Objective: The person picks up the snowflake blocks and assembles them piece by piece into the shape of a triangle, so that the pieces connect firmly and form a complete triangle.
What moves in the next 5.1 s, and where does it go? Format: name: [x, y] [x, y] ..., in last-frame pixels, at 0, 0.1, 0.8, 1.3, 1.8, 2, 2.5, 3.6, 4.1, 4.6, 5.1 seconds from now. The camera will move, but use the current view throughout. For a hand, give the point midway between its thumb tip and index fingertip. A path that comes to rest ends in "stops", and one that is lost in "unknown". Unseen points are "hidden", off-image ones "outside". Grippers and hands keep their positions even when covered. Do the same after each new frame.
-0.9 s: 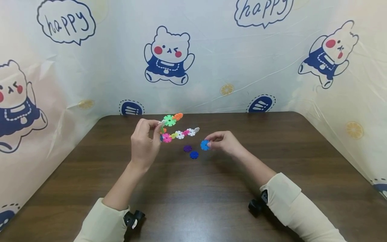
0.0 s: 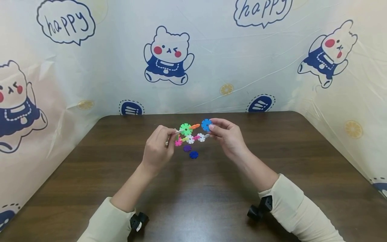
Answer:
multicolored snowflake block assembly: [188, 136] [189, 136] [188, 137] [188, 138] [187, 139] [188, 138] [190, 140] [192, 138] [191, 134] [177, 126] [160, 123]
light blue snowflake block: [207, 125] [206, 125] [204, 128] [203, 131] [202, 133] [202, 133] [204, 136] [205, 128] [204, 122] [188, 114] [170, 108]
left hand: [171, 133] [172, 133] [171, 133] [170, 136] [169, 134] [169, 133] [172, 135] [173, 137] [174, 135] [157, 127] [138, 122]
right hand: [204, 123] [203, 124] [200, 127] [198, 129] [196, 131] [197, 131] [199, 132] [201, 126] [200, 120] [192, 129] [185, 149]

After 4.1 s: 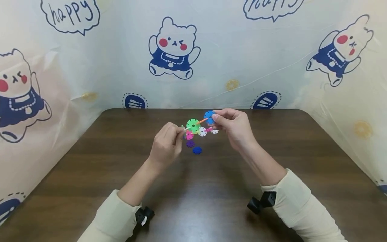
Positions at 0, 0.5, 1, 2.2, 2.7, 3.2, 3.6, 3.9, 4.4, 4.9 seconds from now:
multicolored snowflake block assembly: [197, 130] [182, 122] [165, 118] [176, 127] [186, 132] [188, 133] [188, 134] [188, 134] [189, 134] [185, 133]
light blue snowflake block: [210, 118] [194, 110] [175, 103] [187, 114] [199, 120] [201, 122] [201, 122] [200, 122] [199, 124] [197, 122]
dark blue snowflake block: [197, 151] [197, 151] [197, 151] [207, 131] [212, 118] [212, 121] [211, 122] [210, 122] [207, 124] [205, 121]
left hand: [179, 131] [162, 122] [143, 116] [156, 123] [164, 125] stops
right hand: [206, 116] [197, 125] [189, 145] [204, 130] [210, 118] [210, 120] [208, 121] [207, 121] [204, 123] [203, 119]

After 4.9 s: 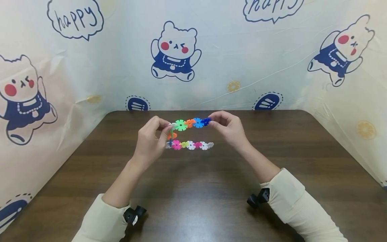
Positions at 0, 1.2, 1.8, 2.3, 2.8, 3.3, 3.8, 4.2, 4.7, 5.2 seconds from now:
multicolored snowflake block assembly: [186, 134] [156, 123] [159, 124] [159, 124] [160, 124] [166, 127] [181, 131] [186, 132] [185, 130] [185, 129]
light blue snowflake block: [198, 123] [163, 105] [167, 106] [167, 106] [168, 107] [175, 112] [193, 119] [198, 122] [196, 121] [194, 119]
dark blue snowflake block: [206, 122] [169, 101] [173, 103] [173, 103] [174, 103] [182, 108] [201, 117] [206, 120] [204, 119] [203, 116]
purple snowflake block: hidden [191, 145] [192, 146] [191, 145] [190, 143] [201, 127] [213, 115] [215, 116] [212, 118] [211, 116]
left hand: [165, 127] [132, 117] [135, 118] [136, 118] [136, 118] [144, 122] [160, 128] [165, 129] [161, 128] [159, 127]
right hand: [204, 121] [186, 145] [188, 147] [188, 146] [188, 143] [199, 128] [210, 115] [211, 116] [208, 118] [208, 116]

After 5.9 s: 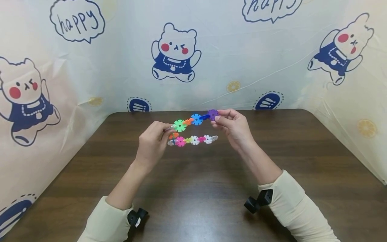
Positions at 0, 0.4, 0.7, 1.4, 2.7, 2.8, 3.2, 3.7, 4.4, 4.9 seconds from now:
multicolored snowflake block assembly: [190, 132] [189, 129] [189, 128] [195, 134] [193, 137] [194, 136] [195, 135] [202, 132] [203, 136] [208, 139]
light blue snowflake block: [197, 120] [196, 121] [195, 120] [199, 122] [179, 122] [179, 120] [177, 121] [189, 126] [194, 132] [198, 137]
dark blue snowflake block: [206, 117] [205, 118] [204, 116] [206, 118] [183, 112] [182, 111] [180, 112] [192, 118] [197, 124] [202, 130]
purple snowflake block: [213, 115] [212, 116] [211, 113] [214, 114] [185, 103] [184, 101] [180, 102] [193, 108] [199, 115] [204, 121]
left hand: [168, 130] [168, 132] [168, 132] [185, 116] [177, 108] [176, 107] [173, 107] [184, 114] [191, 121] [196, 126]
right hand: [210, 115] [209, 116] [209, 114] [212, 114] [223, 125] [221, 126] [221, 118] [213, 108] [206, 111] [210, 113]

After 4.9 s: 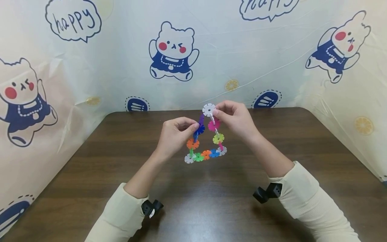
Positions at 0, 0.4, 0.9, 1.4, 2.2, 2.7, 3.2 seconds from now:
multicolored snowflake block assembly: [206, 138] [207, 142] [206, 142] [201, 141] [197, 138] [199, 131] [212, 128]
light blue snowflake block: [196, 136] [198, 140] [198, 140] [194, 137] [189, 131] [188, 125] [202, 121]
dark blue snowflake block: [200, 129] [202, 132] [203, 132] [200, 130] [195, 124] [193, 117] [205, 115]
purple snowflake block: [202, 120] [205, 122] [205, 125] [204, 124] [200, 117] [195, 108] [208, 110]
left hand: [193, 126] [196, 129] [197, 129] [195, 127] [189, 119] [185, 113] [192, 126]
right hand: [207, 112] [209, 114] [208, 116] [207, 115] [205, 122] [211, 132] [219, 127]

